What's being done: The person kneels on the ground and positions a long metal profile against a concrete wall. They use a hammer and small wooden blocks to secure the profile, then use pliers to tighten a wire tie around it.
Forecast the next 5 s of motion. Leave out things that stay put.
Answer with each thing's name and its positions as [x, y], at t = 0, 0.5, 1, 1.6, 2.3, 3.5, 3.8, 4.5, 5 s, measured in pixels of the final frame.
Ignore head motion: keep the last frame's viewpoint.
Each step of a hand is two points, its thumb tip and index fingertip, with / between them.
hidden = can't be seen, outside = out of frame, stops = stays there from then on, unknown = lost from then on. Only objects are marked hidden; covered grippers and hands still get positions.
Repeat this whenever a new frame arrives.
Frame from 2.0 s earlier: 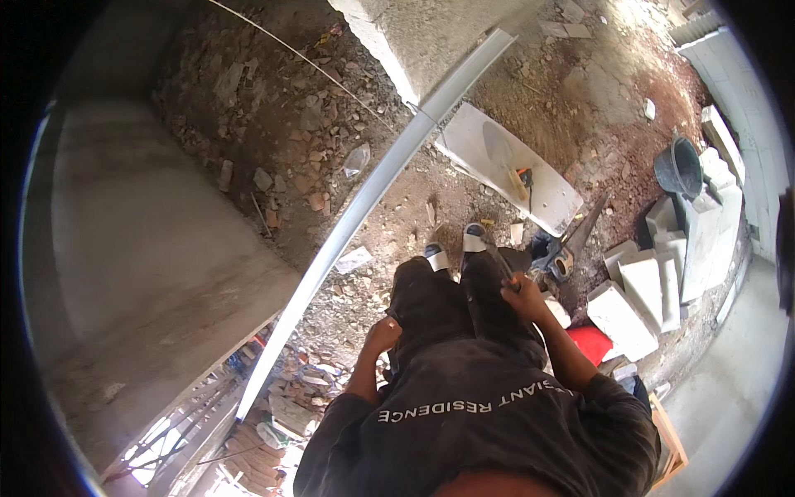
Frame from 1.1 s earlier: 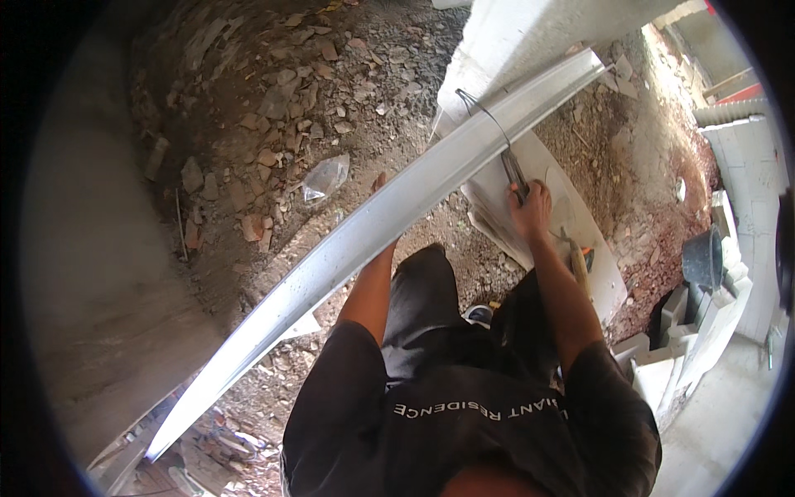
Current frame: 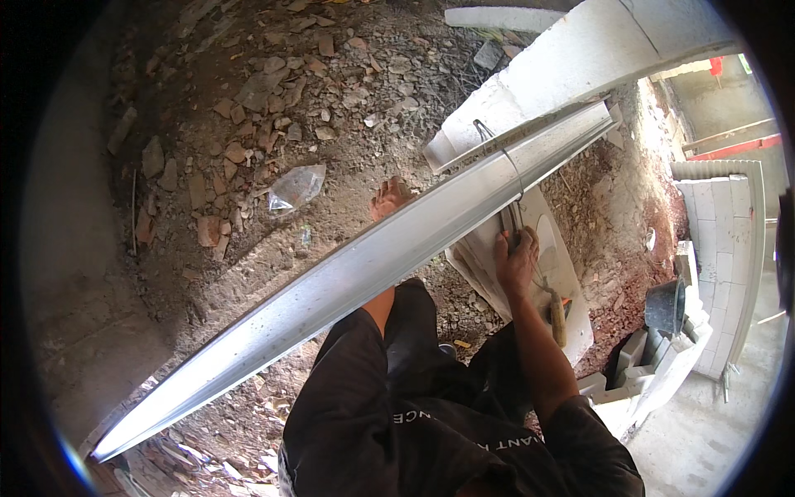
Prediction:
long silver metal profile: [366, 265] [366, 265] [366, 265] [366, 265] [366, 265] [366, 265] [366, 265] [399, 238] [401, 238]
left hand: [417, 196]/[393, 177] [416, 206]/[401, 189] [420, 205]/[406, 187] [421, 204]/[403, 182] [421, 201]/[411, 185] [403, 247]/[387, 222] [450, 318]/[440, 281] [398, 276]/[384, 202] [398, 269]/[390, 205]

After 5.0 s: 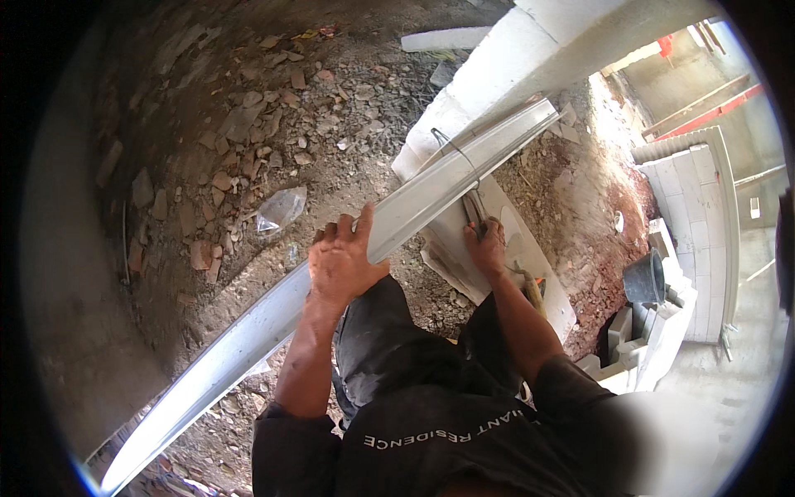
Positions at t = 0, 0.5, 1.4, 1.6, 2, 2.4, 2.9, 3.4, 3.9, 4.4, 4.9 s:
long silver metal profile: [379, 232] [383, 233] [382, 227] [379, 218] [374, 216] [358, 227] [348, 228] [346, 228] [345, 230] [345, 224] [354, 226]
long-handled pliers: [476, 212] [472, 217] [491, 209] [492, 212] [508, 243] stops
small wooden blocks: hidden hidden hidden hidden [547, 104] [528, 96] [523, 94] [523, 94] [541, 129] [484, 205] hidden
left hand: [379, 261]/[367, 205] [381, 262]/[371, 210] [379, 263]/[366, 204] [369, 264]/[358, 203] [363, 268]/[346, 205] [359, 274]/[331, 213] [355, 274]/[326, 212] [355, 273]/[329, 209] [360, 270]/[331, 209] [371, 264]/[338, 201] [380, 259]/[348, 200]
right hand: [468, 230]/[485, 223] [470, 234]/[488, 224] [483, 232]/[488, 230] [478, 230]/[484, 230] [538, 106]/[552, 105] [521, 104]/[531, 97] [514, 98]/[524, 98] [514, 98]/[526, 99] [546, 125]/[540, 126] [479, 204]/[489, 197] [461, 200]/[467, 198]

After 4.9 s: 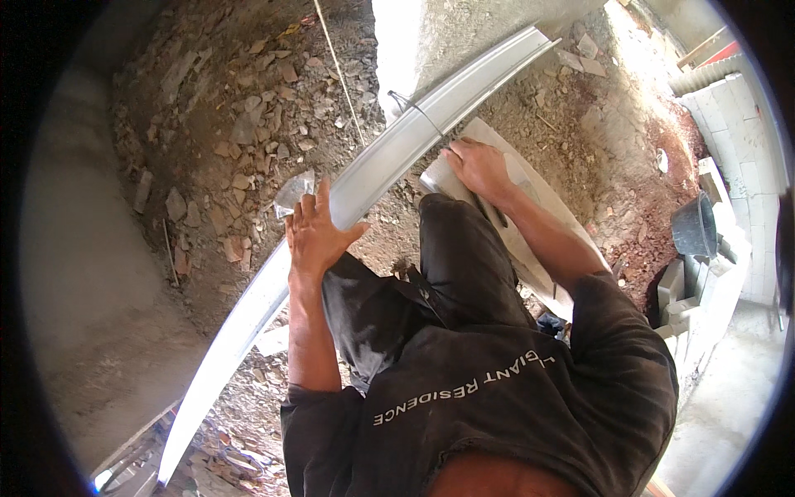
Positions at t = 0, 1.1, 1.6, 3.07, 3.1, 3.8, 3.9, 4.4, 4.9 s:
dark wire tie: [426, 117] [423, 116] [431, 117] [436, 109] stops
left hand: [363, 229]/[322, 179] [363, 227]/[321, 180] [446, 144]/[451, 150] [458, 137]/[466, 144] [458, 138]/[466, 144] [450, 127]/[466, 137] [450, 128]/[465, 137] [450, 126]/[456, 128] [450, 127]/[455, 128]
right hand: [444, 154]/[456, 150] [444, 150]/[445, 149] [467, 156]/[466, 160] [479, 144]/[474, 139] [480, 143]/[475, 139] [484, 130]/[479, 130] [481, 136]/[480, 132] [480, 137]/[467, 123] [481, 131]/[467, 123]

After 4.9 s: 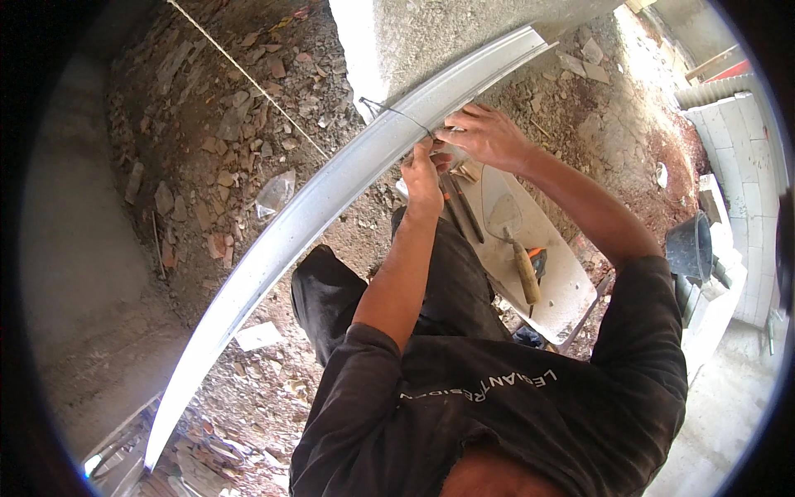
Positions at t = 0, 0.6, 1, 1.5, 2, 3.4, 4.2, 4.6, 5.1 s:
left hand: [425, 136]/[432, 137] [422, 137]/[436, 142] [422, 137]/[434, 140] [429, 137]/[434, 140] [431, 137]/[443, 138] [421, 138]/[431, 138] [273, 232]/[250, 220] [280, 227]/[264, 226] [279, 228]/[264, 226]
right hand: [459, 142]/[444, 133] [456, 152]/[445, 131] [451, 150]/[445, 135] [452, 148]/[449, 139] [457, 151]/[454, 153] [501, 160]/[502, 145] [417, 165]/[416, 164] [415, 152]/[412, 153] [425, 144]/[423, 146]

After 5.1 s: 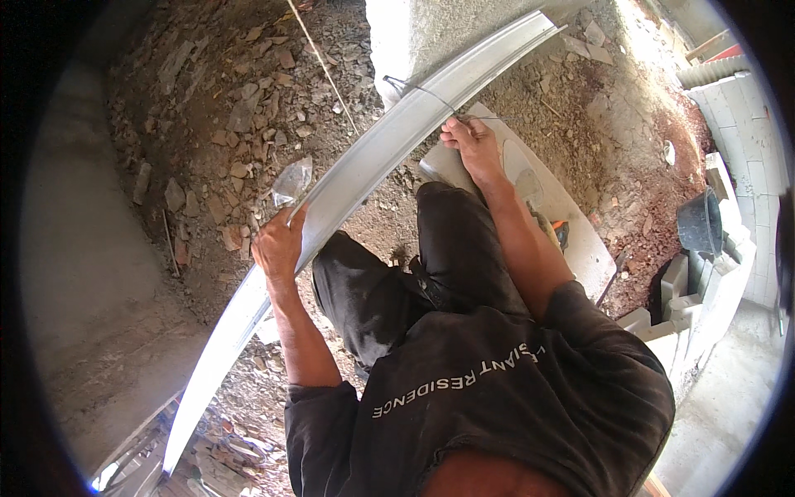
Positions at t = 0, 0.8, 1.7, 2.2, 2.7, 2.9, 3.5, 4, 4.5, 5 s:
long silver metal profile: [330, 203] [333, 211] [344, 223] [345, 222] [362, 225] [360, 222] [367, 212] stops
left hand: [304, 208]/[288, 208] [307, 211]/[295, 215] [321, 216]/[307, 224] [321, 216]/[306, 229] [323, 220]/[308, 230] [318, 216]/[303, 231] [323, 217]/[303, 227] [329, 221]/[305, 219] stops
right hand: [450, 120]/[446, 123] [456, 125]/[459, 122] [450, 129]/[441, 134] [449, 151]/[454, 128] [457, 151]/[425, 97] [451, 154]/[425, 98] [448, 148]/[416, 101] stops

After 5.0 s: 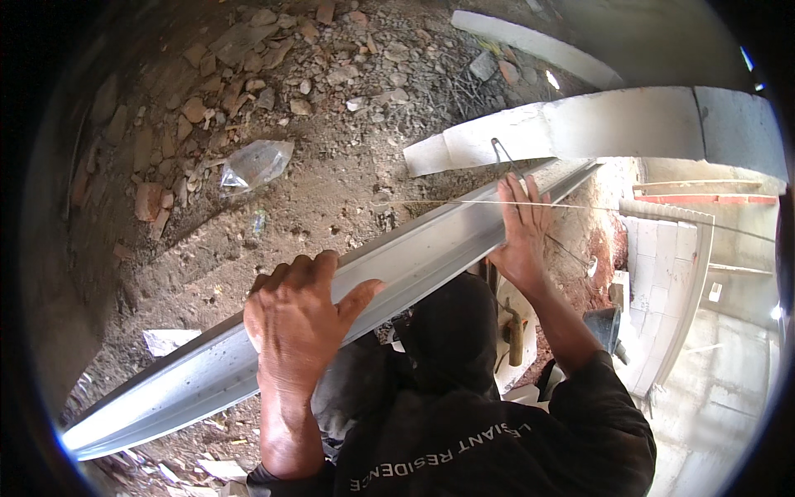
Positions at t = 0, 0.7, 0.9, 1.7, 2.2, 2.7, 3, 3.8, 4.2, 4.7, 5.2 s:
long silver metal profile: [379, 267] [405, 240] [412, 225] [399, 214] [387, 236] [391, 235] [393, 230] [401, 174] [381, 175] [400, 174] [405, 172]
small wooden blocks: hidden hidden [541, 255] [515, 231] [555, 150] [549, 147] [551, 152] [565, 255] [524, 288] [501, 284] [507, 288]
left hand: [377, 289]/[326, 262] [383, 286]/[363, 211] [372, 285]/[355, 212] [355, 286]/[347, 209] [367, 293]/[342, 218] [369, 294]/[346, 218] [361, 291]/[347, 214] [321, 287]/[311, 206] [312, 278]/[308, 202] [327, 281]/[322, 203] [331, 274]/[327, 196]
right hand: [491, 238]/[502, 181] [469, 227]/[492, 182] [469, 290]/[494, 250] [505, 234]/[510, 219] [561, 158]/[561, 143] [555, 152]/[558, 140] [550, 157]/[556, 147] [550, 268]/[553, 263] [516, 292]/[513, 285] [495, 282]/[493, 276] [557, 327]/[557, 324]

